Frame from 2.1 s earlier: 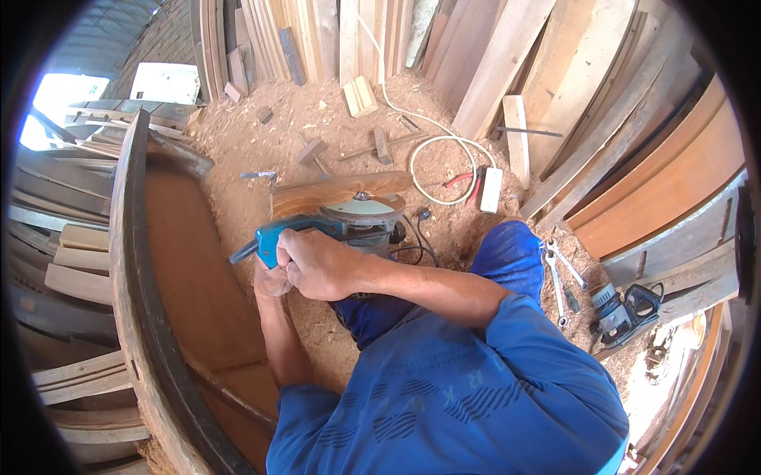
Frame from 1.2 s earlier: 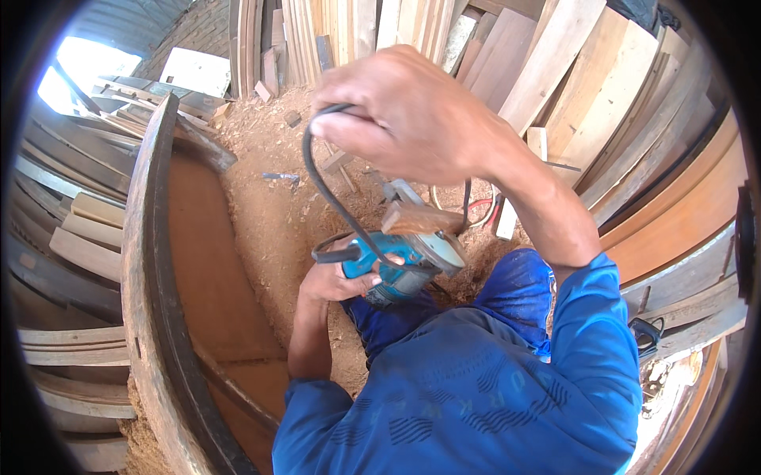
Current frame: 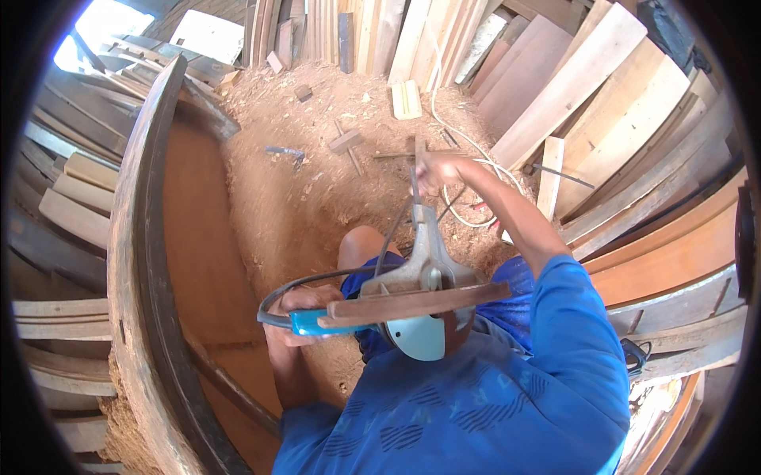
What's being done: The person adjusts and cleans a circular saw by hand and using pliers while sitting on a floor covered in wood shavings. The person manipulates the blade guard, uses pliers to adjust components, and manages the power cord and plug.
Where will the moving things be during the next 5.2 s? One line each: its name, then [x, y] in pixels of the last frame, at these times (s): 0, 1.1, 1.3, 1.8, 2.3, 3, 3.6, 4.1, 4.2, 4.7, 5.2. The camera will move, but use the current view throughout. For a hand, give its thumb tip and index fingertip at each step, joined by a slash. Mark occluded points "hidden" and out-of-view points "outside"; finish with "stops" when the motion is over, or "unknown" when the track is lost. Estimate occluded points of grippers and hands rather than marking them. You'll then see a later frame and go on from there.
teal circular saw with wooden guide: [398, 309] [363, 229] [381, 242] [379, 249] [374, 275] [362, 236] [358, 222] [379, 244] [386, 246] [395, 261] [383, 294]
black power cord: [398, 220] [438, 241] [365, 213] [388, 180] [414, 154] [453, 240] [455, 242] [381, 227] [373, 217] [373, 218] [375, 165]
left hand: [329, 340]/[337, 325] [332, 217]/[326, 212] [362, 236]/[358, 227] [341, 268]/[333, 249] [296, 303]/[298, 271] [300, 248]/[300, 224] [296, 206]/[293, 198] [363, 235]/[359, 221] [371, 243]/[367, 227] [356, 286]/[354, 256] [307, 313]/[293, 278]
right hand: [408, 195]/[418, 193] [482, 253]/[469, 245] [365, 194]/[363, 185] [401, 180]/[414, 173] [469, 116]/[473, 121] [476, 258]/[478, 263] [497, 279]/[501, 272] [382, 199]/[379, 195] [371, 188]/[371, 180] [380, 208]/[391, 185] [416, 104]/[424, 107]

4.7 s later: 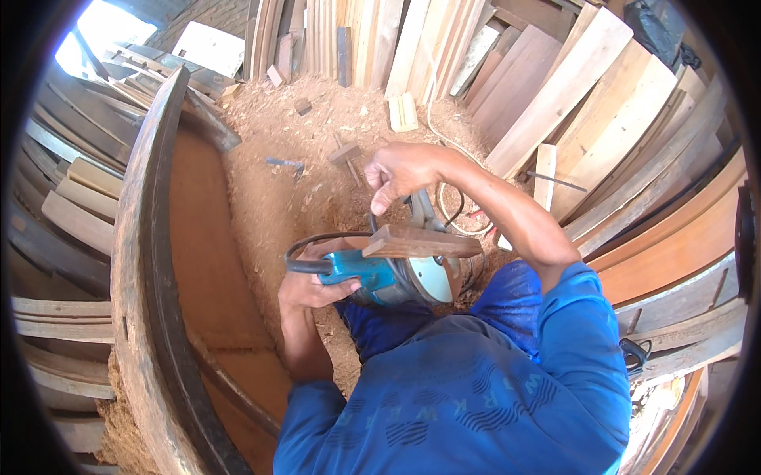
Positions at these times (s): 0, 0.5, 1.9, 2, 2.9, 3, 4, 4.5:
teal circular saw with wooden guide: [395, 264] [383, 297] [373, 235] [386, 245] [401, 265] [400, 270] [383, 275] [372, 267]
black power cord: [373, 223] [375, 173] [404, 218] [405, 229] [383, 259] [381, 266] [401, 193] [375, 320]
left hand: [357, 287]/[355, 260] [309, 315]/[296, 281] [349, 228]/[343, 217] [364, 235]/[360, 223] [368, 279]/[370, 248] [367, 282]/[369, 254] [323, 301]/[327, 254] [302, 291]/[296, 255]
right hand: [380, 214]/[390, 192] [413, 116]/[421, 118] [444, 218]/[438, 209] [387, 208]/[387, 195] [378, 234]/[376, 235] [374, 237]/[369, 240] [441, 160]/[443, 161] [443, 232]/[448, 237]

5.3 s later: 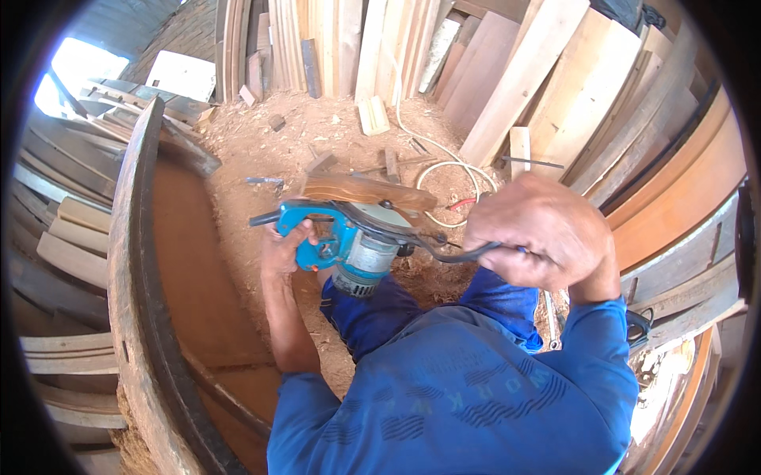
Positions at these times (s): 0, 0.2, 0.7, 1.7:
teal circular saw with wooden guide: [353, 234] [363, 251] [359, 267] [350, 232]
black power cord: [438, 255] [370, 247] [351, 195] [434, 245]
left hand: [312, 220]/[305, 201] [343, 242]/[339, 225] [311, 295]/[310, 263] [302, 226]/[293, 207]
right hand: [488, 256]/[487, 247] [335, 219]/[338, 201] [379, 179]/[392, 178] [477, 292]/[483, 281]

